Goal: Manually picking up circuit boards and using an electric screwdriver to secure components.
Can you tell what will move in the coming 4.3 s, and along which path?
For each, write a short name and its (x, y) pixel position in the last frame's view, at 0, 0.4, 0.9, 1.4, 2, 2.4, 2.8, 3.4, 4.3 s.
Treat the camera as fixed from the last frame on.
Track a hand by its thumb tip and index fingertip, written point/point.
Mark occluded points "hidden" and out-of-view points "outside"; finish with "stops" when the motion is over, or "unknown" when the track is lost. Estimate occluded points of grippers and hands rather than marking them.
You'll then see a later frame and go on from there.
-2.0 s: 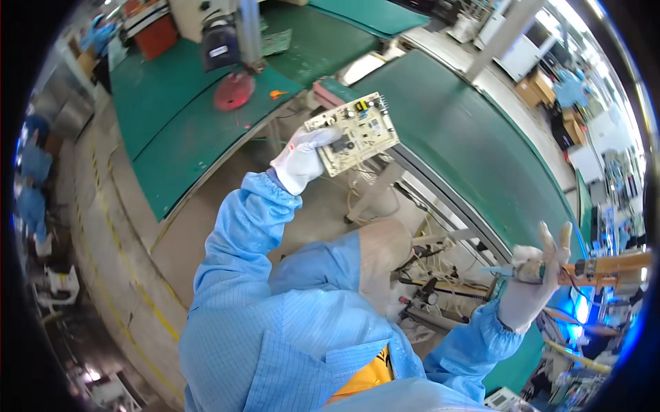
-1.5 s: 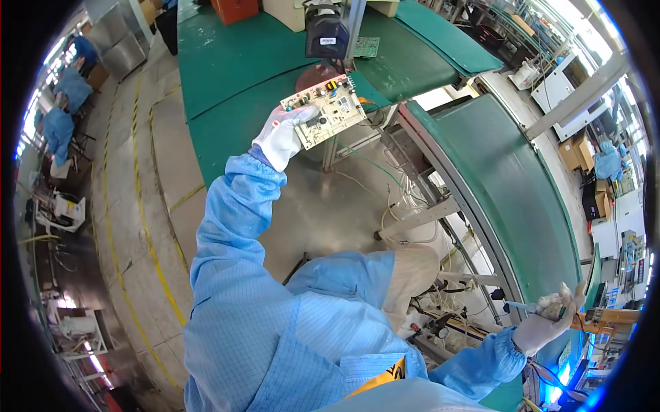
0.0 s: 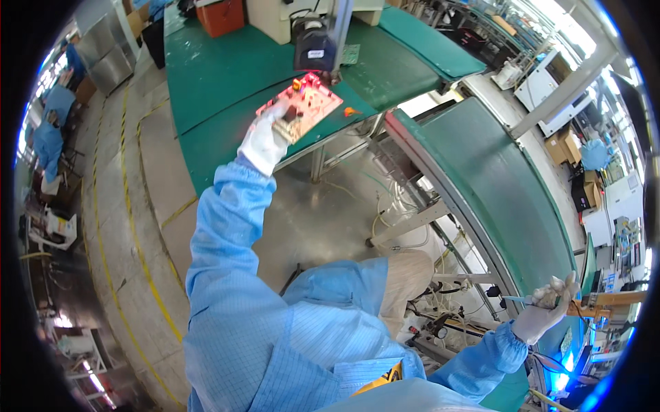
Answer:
cream and green circuit board: (300, 108) (408, 181) (468, 260) (476, 275) (471, 285) (470, 284) stops
orange dispensing tool with blue tip: (569, 304) (568, 295) (563, 282) (563, 279) (555, 286) stops
left hand: (280, 105)/(291, 95) (394, 184)/(407, 170) (454, 258)/(467, 254) (468, 276)/(478, 262) (461, 291)/(468, 283) (460, 285)/(465, 281) (450, 277)/(458, 276) (459, 278)/(466, 277) (456, 278)/(464, 272)
right hand: (571, 291)/(573, 274) (570, 282)/(569, 256) (573, 267)/(560, 242) (567, 265)/(559, 240) (568, 274)/(555, 247) (566, 274)/(551, 247) (565, 274)/(555, 250) (571, 274)/(559, 254) (565, 278)/(559, 253)

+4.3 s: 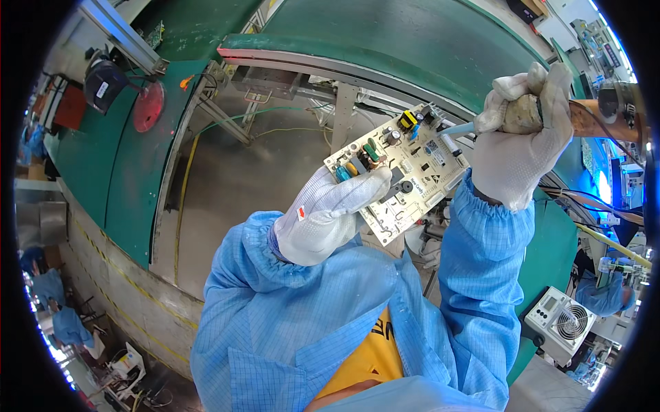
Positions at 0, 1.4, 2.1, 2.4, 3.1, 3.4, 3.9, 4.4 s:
cream and green circuit board: (397, 173) (387, 165) (272, 59) (190, 9) (171, 36) stops
orange dispensing tool with blue tip: (556, 116) (565, 121) (591, 152) (600, 178) (575, 232) stops
left hand: (376, 180)/(392, 160) (357, 165)/(374, 153) (261, 83)/(279, 72) (201, 13)/(186, 11) (402, 36)/(399, 9) (437, 87)/(440, 53) (444, 90)/(443, 56) (443, 91)/(442, 60)
right hand: (560, 97)/(526, 60) (577, 105)/(537, 69) (597, 146)/(572, 131) (605, 203)/(581, 145) (557, 112)/(547, 119) (552, 132)/(563, 137) (568, 142)/(576, 149) (572, 136)/(582, 133)

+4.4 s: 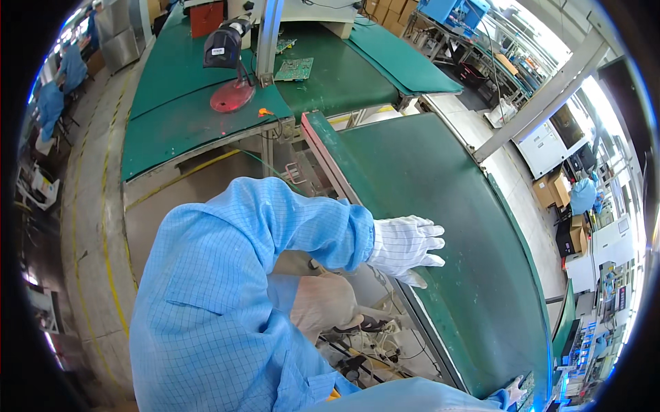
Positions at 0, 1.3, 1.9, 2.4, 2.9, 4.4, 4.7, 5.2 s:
cream and green circuit board: (524, 388) (521, 373) (452, 265) (458, 245) (357, 188) (236, 106) (232, 104) (258, 180)
orange dispensing tool with blue tip: hidden hidden hidden hidden (504, 395) (541, 366) (536, 367) (522, 347)
left hand: (422, 285)/(443, 260) (421, 284)/(442, 255) (464, 272)/(477, 260) (471, 277)/(476, 270) (352, 163)/(372, 169) (202, 104)/(214, 95) (204, 94)/(214, 85) (263, 181)/(290, 175)
right hand: (525, 374)/(537, 373) (524, 350)/(535, 353) (469, 272)/(494, 261) (488, 338)/(493, 329) outside/(516, 373) (507, 374)/(521, 345) (511, 377)/(515, 345) (507, 356)/(506, 319)

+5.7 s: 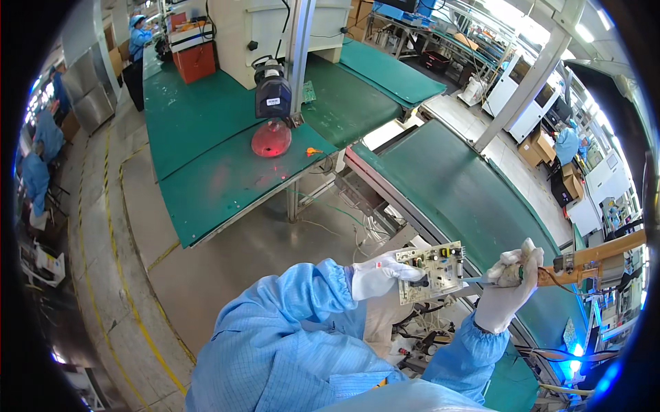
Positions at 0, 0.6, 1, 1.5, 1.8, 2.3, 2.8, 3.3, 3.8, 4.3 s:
cream and green circuit board: (430, 272) (436, 282) (442, 291) (440, 293) (437, 291) (435, 296) (437, 290) (434, 294) (430, 284) (427, 287)
left hand: (418, 270)/(434, 259) (428, 285)/(439, 271) (432, 300)/(443, 285) (430, 305)/(441, 285) (426, 294)/(437, 279) (422, 299)/(432, 286) (423, 294)/(431, 278) (422, 296)/(430, 283) (417, 281)/(426, 278) (412, 282)/(422, 280)
right hand: (541, 253)/(527, 239) (542, 246)/(522, 233) (539, 254)/(519, 238) (545, 263)/(520, 243) (537, 261)/(527, 242) (521, 255)/(527, 241) (539, 265)/(530, 246) (545, 266)/(526, 249) (546, 270)/(529, 253) (549, 272)/(528, 260)

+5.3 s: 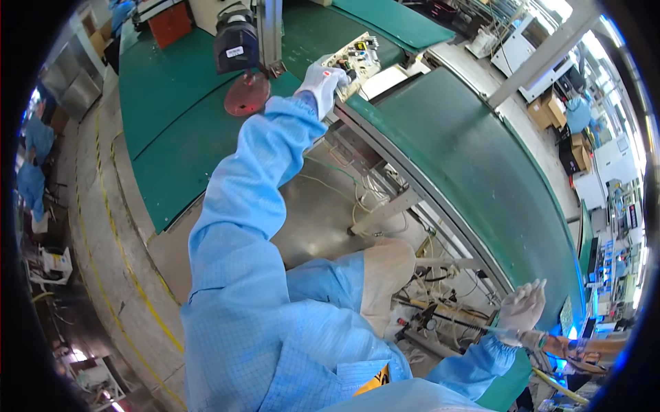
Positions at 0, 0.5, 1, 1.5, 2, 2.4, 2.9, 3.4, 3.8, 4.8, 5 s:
cream and green circuit board: (351, 66) (319, 54) (302, 43) stops
cream and green circuit board: (565, 314) (565, 314) (565, 314) (565, 314) (565, 314) (566, 309) (557, 261) (539, 244) (526, 225) (235, 137) (228, 129)
left hand: (343, 78)/(345, 70) (321, 59)/(318, 45) (469, 210)/(489, 180) (483, 328)/(511, 310) (495, 331)/(514, 323) (498, 332)/(518, 319) (483, 319)/(506, 304) (472, 294)/(493, 272) (517, 233)/(524, 212) (228, 134)/(240, 128) (221, 125)/(232, 119)
right hand: (544, 286)/(539, 283) (533, 282)/(528, 279) (539, 250)/(533, 254) (543, 284)/(551, 290) (549, 305)/(556, 306) (558, 303)/(561, 311) (546, 261)/(555, 258) (541, 247)/(550, 244) (538, 217)/(537, 211) (502, 263)/(513, 254) (500, 264)/(513, 253)

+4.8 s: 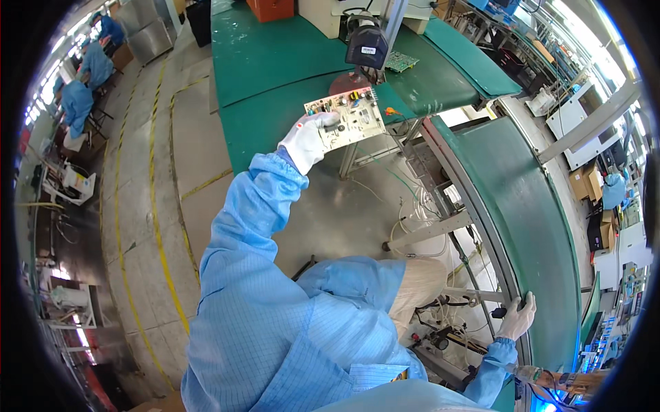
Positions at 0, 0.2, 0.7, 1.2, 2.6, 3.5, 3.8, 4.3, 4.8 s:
cream and green circuit board: (345, 118) (339, 110) (336, 99) (341, 96) (417, 165) (491, 269) (498, 288) (498, 289) (494, 283)
orange dispensing tool with blue tip: (549, 379) (549, 379) (549, 379) (549, 379) (566, 341) (573, 289) (571, 292) stops
left hand: (335, 115)/(344, 114) (329, 105)/(338, 104) (319, 93)/(330, 88) (324, 89)/(333, 82) (403, 147)/(420, 148) (468, 262)/(470, 269) (473, 285)/(476, 287) (474, 294)/(479, 297) (465, 288)/(477, 282)
right hand: (520, 299)/(531, 293) (518, 300)/(531, 293) (517, 300)/(531, 292) (516, 301)/(531, 293) (563, 334)/(569, 315) (578, 282)/(575, 263) (580, 292)/(570, 269) (576, 291)/(567, 271) (578, 300)/(570, 274)

